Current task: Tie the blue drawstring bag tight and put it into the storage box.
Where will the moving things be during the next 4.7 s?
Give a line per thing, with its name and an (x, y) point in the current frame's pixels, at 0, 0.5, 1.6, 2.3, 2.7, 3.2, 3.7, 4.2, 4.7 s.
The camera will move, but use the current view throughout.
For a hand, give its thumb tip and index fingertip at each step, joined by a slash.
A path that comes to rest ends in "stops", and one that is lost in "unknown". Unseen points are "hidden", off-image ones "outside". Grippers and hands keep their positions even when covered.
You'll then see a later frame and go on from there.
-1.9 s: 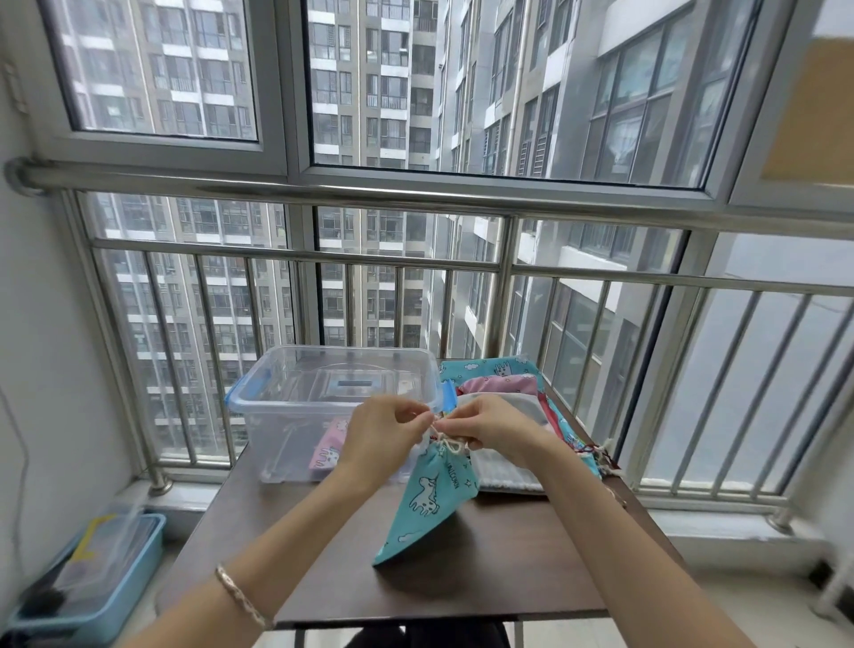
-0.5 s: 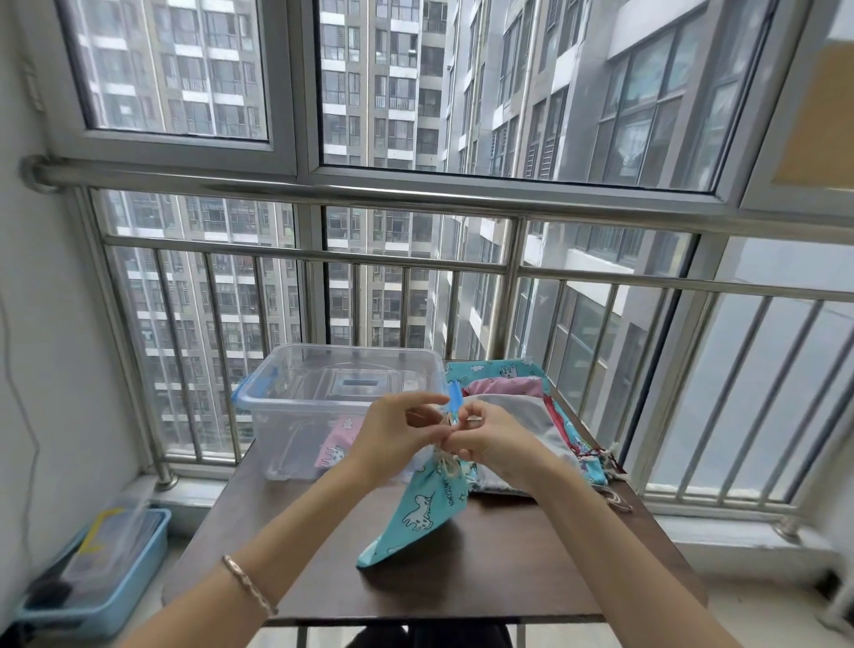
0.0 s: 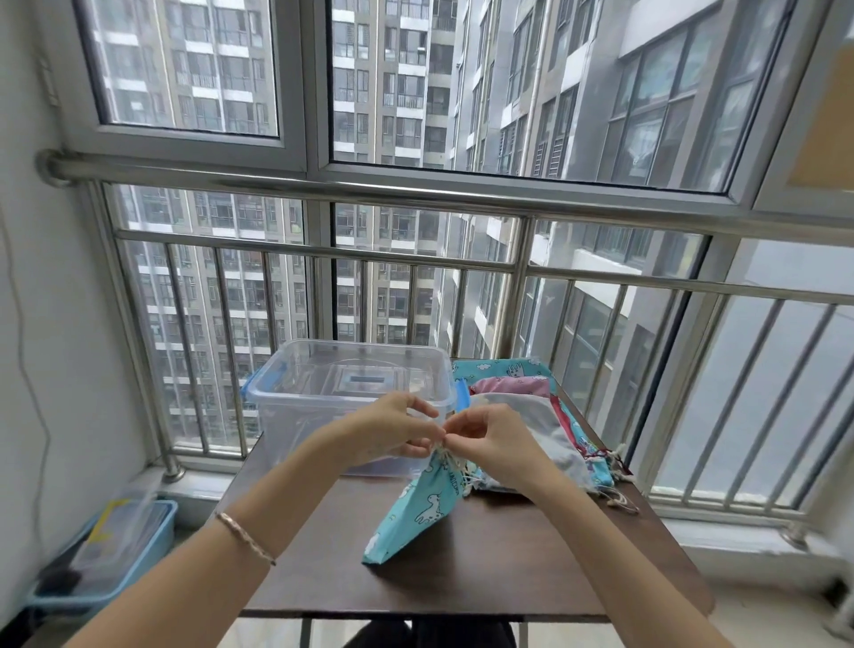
turquoise printed drawstring bag: (422, 505) (419, 501) (417, 505) (414, 507) (412, 509) (438, 409) (407, 334) (368, 389) (368, 416)
left hand: (449, 439)/(439, 422) (450, 434)/(438, 440) (441, 430)/(436, 449) (436, 430)/(434, 441) (436, 439)/(432, 449) (421, 380)/(424, 432) (384, 339)/(386, 347) (338, 392)/(328, 389) (350, 415)/(336, 430)
right hand: (441, 439)/(436, 437) (442, 442)/(458, 425) (445, 443)/(452, 436) (464, 435)/(467, 441) (446, 462)/(446, 437) (456, 358)/(453, 343) (465, 329)/(470, 312) (412, 400)/(400, 394) (402, 400)/(406, 392)

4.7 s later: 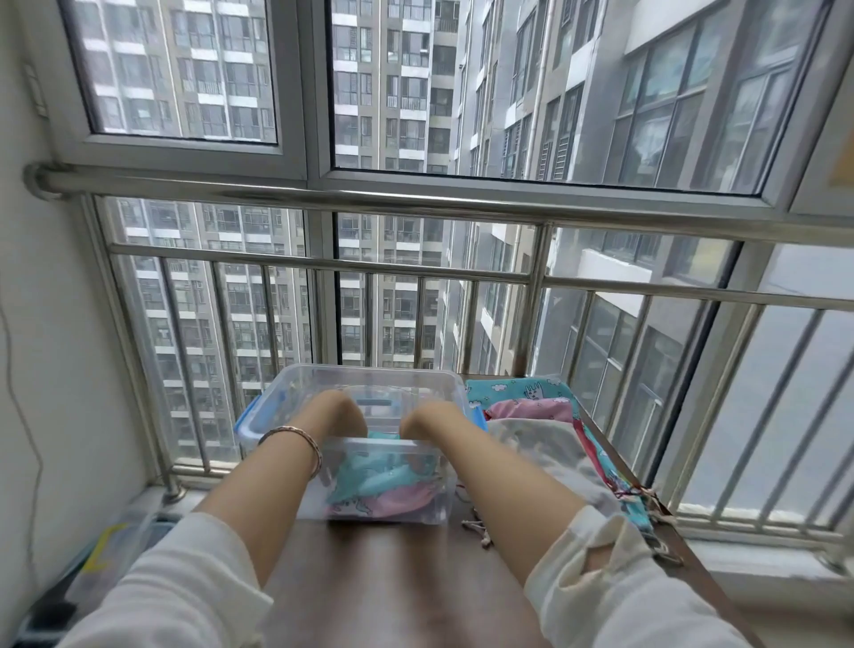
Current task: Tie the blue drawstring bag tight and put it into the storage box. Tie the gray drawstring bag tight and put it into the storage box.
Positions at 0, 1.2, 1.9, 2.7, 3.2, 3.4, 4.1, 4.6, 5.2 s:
turquoise printed drawstring bag: (374, 468) (391, 556) stops
gray drawstring bag: (550, 457) (547, 473) (588, 429) (496, 500) (492, 504) (493, 509) (502, 533) (507, 534) (505, 541)
left hand: (355, 451)/(339, 467) (517, 514)/(522, 502) (528, 363)/(524, 361) (394, 402)/(371, 434) (402, 351)/(423, 371) (441, 344)/(468, 350) (500, 369)/(506, 338) (524, 382)/(537, 422) (502, 418)/(494, 452)
right hand: (412, 430)/(416, 419) (616, 537)/(600, 522) (644, 360)/(622, 350) (567, 426)/(584, 454) (564, 382)/(536, 379) (538, 366)/(486, 390) (503, 366)/(474, 436) (516, 381)/(505, 412) (513, 450)/(504, 462)

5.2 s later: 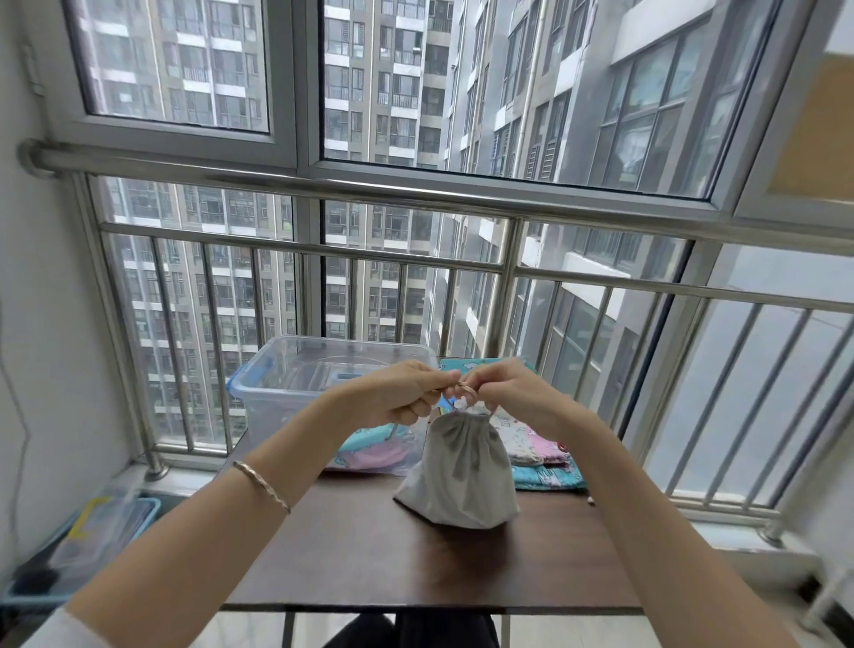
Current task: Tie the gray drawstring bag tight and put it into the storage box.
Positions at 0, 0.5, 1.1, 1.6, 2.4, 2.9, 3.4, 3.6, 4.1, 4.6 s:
gray drawstring bag: (460, 473) (460, 479) (462, 479) (470, 492) (463, 488) (463, 485) (461, 490) (460, 486) stops
left hand: (462, 373)/(453, 399) (468, 379)/(467, 409) (451, 387)/(453, 410) (438, 399)/(439, 420) (500, 377)/(502, 404) (470, 410)/(461, 421) (480, 422)/(476, 438) (476, 418)/(477, 432) (463, 419)/(461, 433) (470, 414)/(464, 431)
right hand: (472, 401)/(462, 407) (487, 357)/(461, 377) (525, 357)/(527, 381) (483, 422)/(489, 445) (470, 408)/(459, 425) (481, 397)/(469, 410) (470, 411)/(463, 417) (468, 429)/(472, 408) (462, 427)/(476, 413) (468, 420)/(457, 422)

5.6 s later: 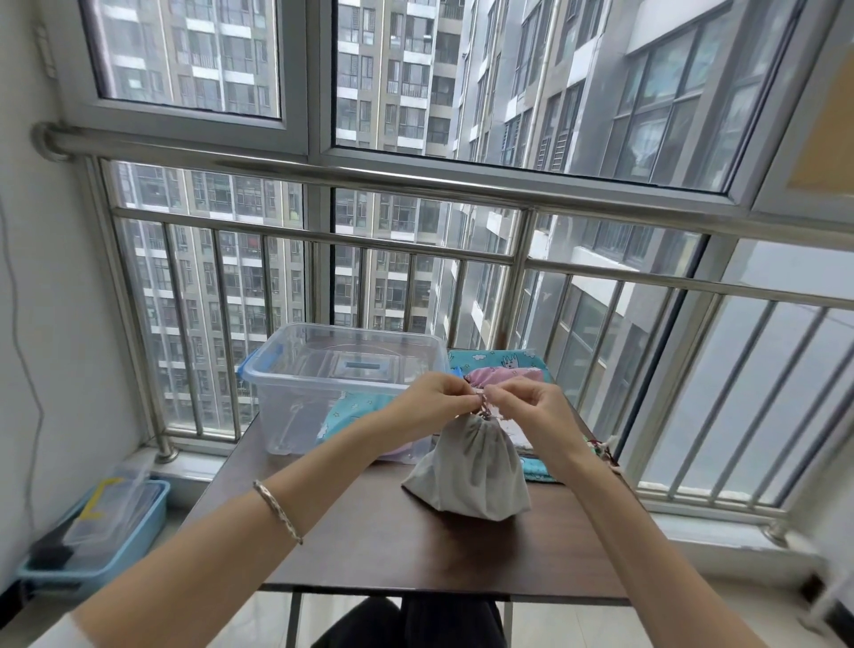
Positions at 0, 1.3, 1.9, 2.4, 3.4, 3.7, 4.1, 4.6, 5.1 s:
gray drawstring bag: (471, 469) (471, 484) (471, 487) (476, 486) (478, 486) (477, 488) (478, 485) (482, 461) (478, 386)
left hand: (482, 399)/(479, 417) (466, 397)/(461, 399) (479, 410)/(472, 380) (482, 423)/(471, 411) (486, 408)/(493, 422) (483, 409)/(493, 420) (453, 403)/(453, 425) (456, 394)/(461, 422) (488, 442)/(495, 468)
right hand: (483, 396)/(480, 396) (471, 424)/(464, 422) (472, 430)/(460, 418) (488, 420)/(472, 422) (484, 416)/(489, 410) (484, 409)/(482, 406) (525, 436)/(526, 440) (489, 419)/(477, 411) (479, 291)/(470, 279)

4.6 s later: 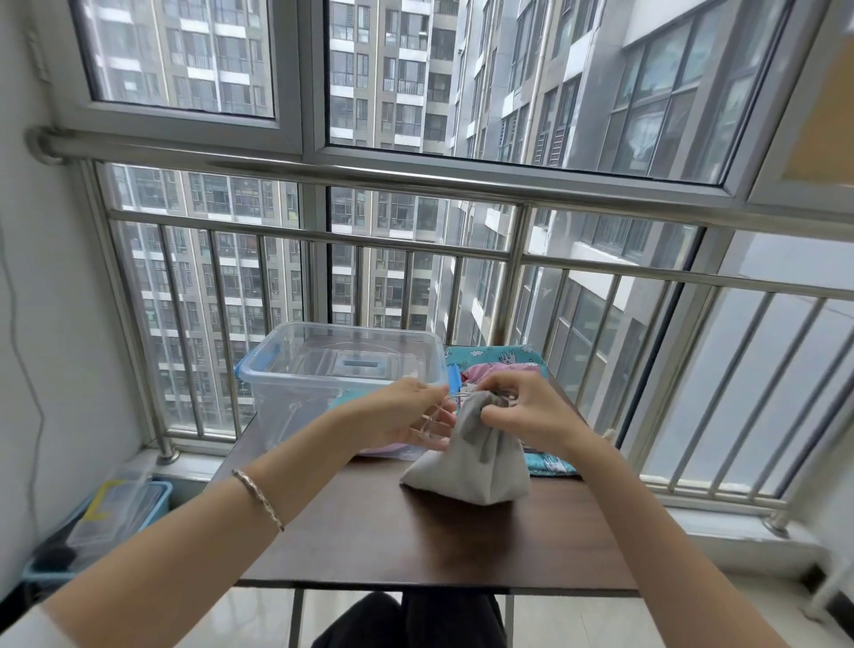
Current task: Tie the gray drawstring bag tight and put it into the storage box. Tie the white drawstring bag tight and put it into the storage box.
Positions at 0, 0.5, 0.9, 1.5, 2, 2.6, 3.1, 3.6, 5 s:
gray drawstring bag: (475, 454) (461, 378) (412, 285) (354, 388) (358, 407) (331, 418) stops
white printed drawstring bag: (492, 415) (492, 415) (492, 415) (492, 415) (492, 415) (492, 415) (539, 421) (551, 420) (469, 468)
left hand: (451, 390)/(457, 418) (483, 437)/(491, 462) (392, 306)/(401, 307) (319, 381)/(307, 380) (348, 431)/(333, 416) (460, 306)/(469, 313) (485, 429)/(492, 429) (471, 404)/(489, 395) (398, 407)/(395, 404)
right hand: (484, 414)/(472, 406) (471, 286)/(462, 274) (499, 278)/(498, 267) (407, 373)/(409, 381) (383, 392)/(391, 393) (476, 308)/(465, 321) (560, 449)/(538, 448) (541, 426)/(541, 423) (503, 408)/(532, 429)

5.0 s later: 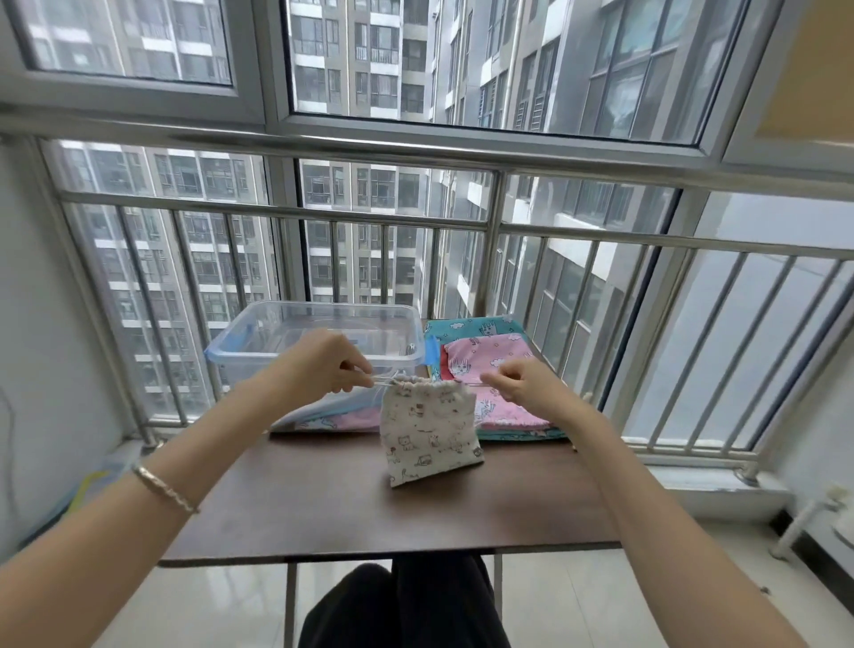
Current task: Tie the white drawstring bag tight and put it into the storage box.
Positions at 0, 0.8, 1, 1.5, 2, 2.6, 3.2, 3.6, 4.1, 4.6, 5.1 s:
white printed drawstring bag: (430, 430) (426, 431) (419, 437) (423, 436) (417, 434) (411, 438) (408, 445) (411, 444) (410, 455) stops
left hand: (373, 381)/(370, 378) (410, 334)/(428, 334) (442, 347)/(453, 343) (452, 373)/(449, 386) (437, 370)/(438, 394) (434, 380)/(431, 388) (427, 373)/(430, 377) (413, 378)/(416, 377) (413, 363)/(414, 357) (438, 369)/(446, 379) (441, 386)/(437, 399)
right hand: (481, 376)/(509, 396) (447, 371)/(429, 361) (418, 384)/(408, 388) (440, 353)/(431, 365) (434, 400)/(419, 371) (441, 391)/(448, 366) (423, 368)/(421, 367) (457, 352)/(452, 351) (431, 403)/(423, 414) (441, 373)/(433, 393) (436, 407)/(448, 386)

